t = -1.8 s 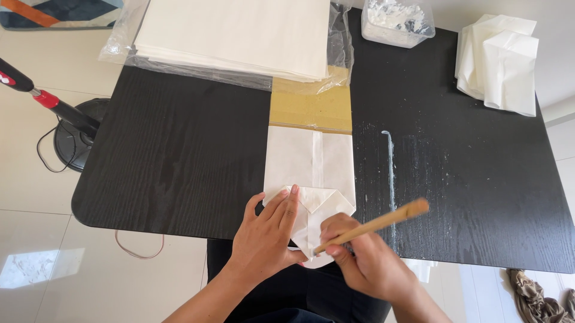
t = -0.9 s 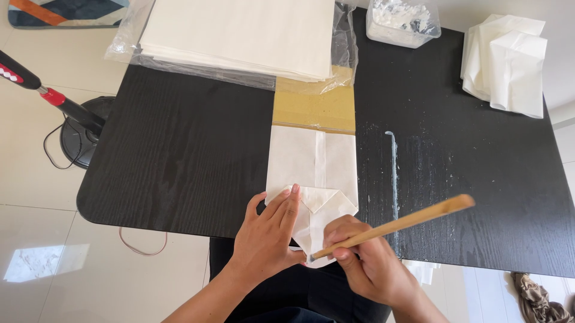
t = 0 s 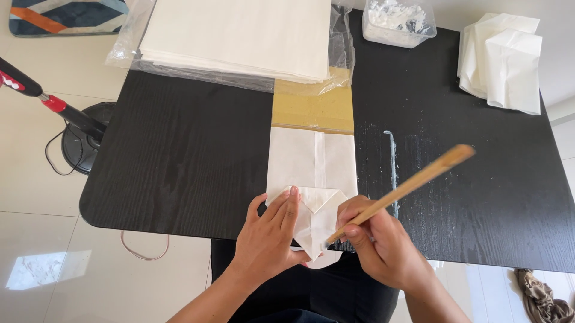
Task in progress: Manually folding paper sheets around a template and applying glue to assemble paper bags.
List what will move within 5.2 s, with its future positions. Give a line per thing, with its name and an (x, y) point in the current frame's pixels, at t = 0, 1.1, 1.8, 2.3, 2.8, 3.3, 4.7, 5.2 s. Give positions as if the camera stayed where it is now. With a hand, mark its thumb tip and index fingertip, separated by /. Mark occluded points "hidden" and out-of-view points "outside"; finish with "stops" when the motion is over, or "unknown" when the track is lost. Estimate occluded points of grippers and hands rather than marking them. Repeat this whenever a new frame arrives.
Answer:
wooden glue brush: (397, 194) (357, 196) (385, 202) (378, 219) (420, 225) (364, 200) (403, 209) (411, 206)
left hand: (317, 255)/(297, 191) (316, 258)/(293, 189) (312, 260)/(290, 188) (310, 252)/(294, 190) (313, 251)/(292, 188) (311, 250)/(283, 186) stops
right hand: (349, 229)/(341, 222) (324, 225)/(319, 226) (337, 226)/(323, 221) (335, 228)/(329, 222) (360, 232)/(355, 223) (323, 219)/(316, 219) (360, 231)/(352, 227) (351, 228)/(343, 222)

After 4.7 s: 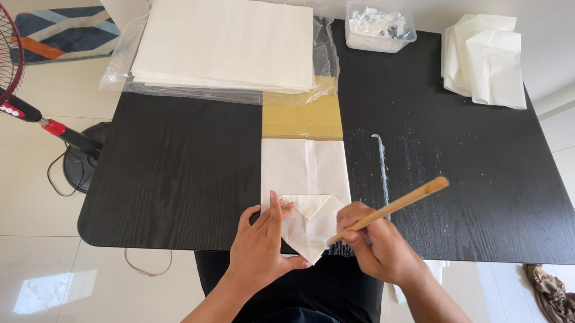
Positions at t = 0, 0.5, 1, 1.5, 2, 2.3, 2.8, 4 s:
wooden glue brush: (387, 210) (392, 206) (387, 200) (489, 67) (414, 42) (414, 41) (420, 45) (420, 45)
folded white paper bag: (305, 190) (306, 190) (306, 189) (305, 192) (306, 185) (304, 185) (307, 190) (304, 215)
left hand: (311, 266)/(276, 193) (310, 264)/(278, 195) (313, 255)/(282, 195) (323, 264)/(286, 196) (290, 210)/(279, 192) (287, 206)/(276, 194) (324, 257)/(277, 188) (311, 263)/(272, 215)
right hand: (349, 234)/(343, 230) (339, 231)/(332, 226) (341, 232)/(332, 226) (453, 48)/(456, 46) (400, 38)/(407, 33) (398, 39)/(404, 35) (396, 93)/(425, 76) (318, 266)/(326, 224)

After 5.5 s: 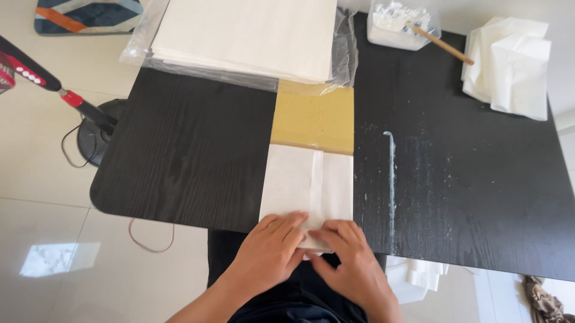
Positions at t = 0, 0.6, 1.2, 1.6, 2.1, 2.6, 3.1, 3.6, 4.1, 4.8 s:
folded white paper bag: (307, 197) (307, 234) (304, 229) (293, 270) (292, 268) (257, 259) (281, 249) (311, 237) (240, 221) (326, 294)
yellow cardboard template: (313, 124) (317, 153) (328, 144) (305, 199) (307, 202) (299, 215) (353, 235) (415, 242) (357, 203) (311, 154)
left hand: (306, 245)/(300, 240) (298, 287)/(303, 272) (290, 289)/(301, 258) (269, 251)/(271, 198) (316, 232)/(298, 176) (242, 238)/(230, 206) (281, 255)/(274, 269) (279, 246)/(274, 251) (176, 244)/(180, 229) (285, 299)/(273, 307)
right hand: (312, 254)/(312, 234) (328, 152)/(339, 131) (361, 120)/(367, 116) (321, 259)/(321, 241) (324, 201)/(342, 170) (322, 211)/(357, 181) (403, 230)/(396, 231) (481, 247)/(469, 237) (376, 157)/(411, 162) (340, 284)/(338, 240)

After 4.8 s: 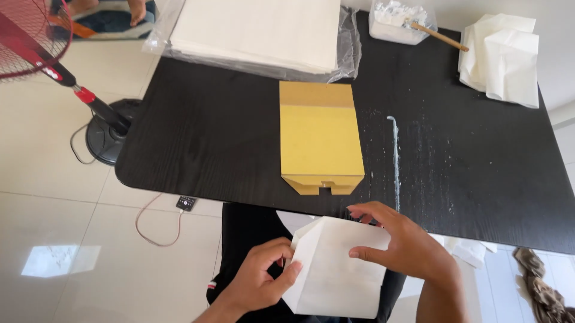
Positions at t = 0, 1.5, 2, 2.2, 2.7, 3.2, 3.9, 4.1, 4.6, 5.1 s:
folded white paper bag: (336, 267) (534, 50) (523, 64) (522, 77) (522, 85) stops
yellow cardboard template: (321, 139) (321, 139) (321, 139) (321, 139) (322, 137) (334, 171) (345, 167) (342, 169) (335, 167) (334, 130)
right hand: (351, 253)/(347, 215) (547, 89)/(551, 90) (525, 97)/(552, 97) (541, 95)/(567, 105) (388, 177)/(395, 154) (381, 195)/(392, 183) (405, 136)/(429, 119) (373, 145)/(406, 115) (334, 193)/(348, 154) (340, 180)/(352, 145)

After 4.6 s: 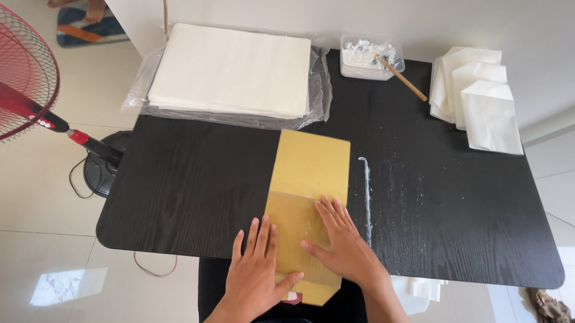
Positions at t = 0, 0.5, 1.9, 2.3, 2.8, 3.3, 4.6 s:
yellow cardboard template: (306, 211) (306, 174) (307, 172) (306, 171) (305, 170) (306, 173) (312, 170)
white paper sheet: (234, 69) (234, 69) (234, 67) (234, 66) (231, 65) (232, 79) (189, 206)
left hand: (302, 273)/(274, 225) (307, 227)/(277, 186) (252, 103)/(263, 109) (277, 114)/(273, 96) (250, 105)/(257, 114) (231, 130)/(228, 137) (232, 231)/(221, 200)
right hand: (303, 241)/(318, 199) (309, 228)/(322, 190) (317, 238)/(331, 201) (310, 246)/(327, 201) (315, 241)/(322, 205) (323, 236)/(318, 212) (345, 227)/(332, 205)

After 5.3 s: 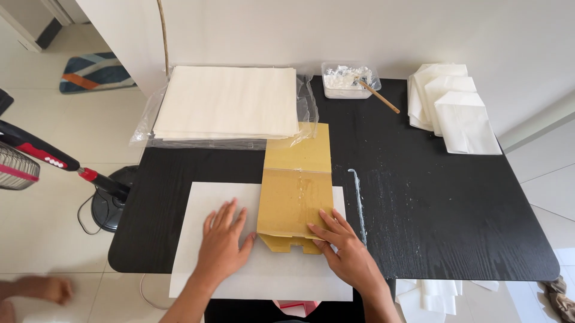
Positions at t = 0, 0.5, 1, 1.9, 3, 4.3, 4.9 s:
white paper sheet: (252, 242) (261, 248) (264, 241) (262, 238) (260, 238) (257, 243) (252, 244)
left hand: (251, 234)/(247, 211) (247, 226)/(253, 204) (248, 221)/(252, 204) (250, 216)/(254, 199) (253, 215)/(249, 195) (229, 262)/(196, 206) (245, 224)/(245, 228)
right hand: (318, 243)/(309, 227) (315, 243)/(306, 228) (320, 244)/(312, 230) (325, 242)/(311, 228) (314, 243)/(302, 231) (300, 253)/(302, 230) (297, 253)/(300, 231)

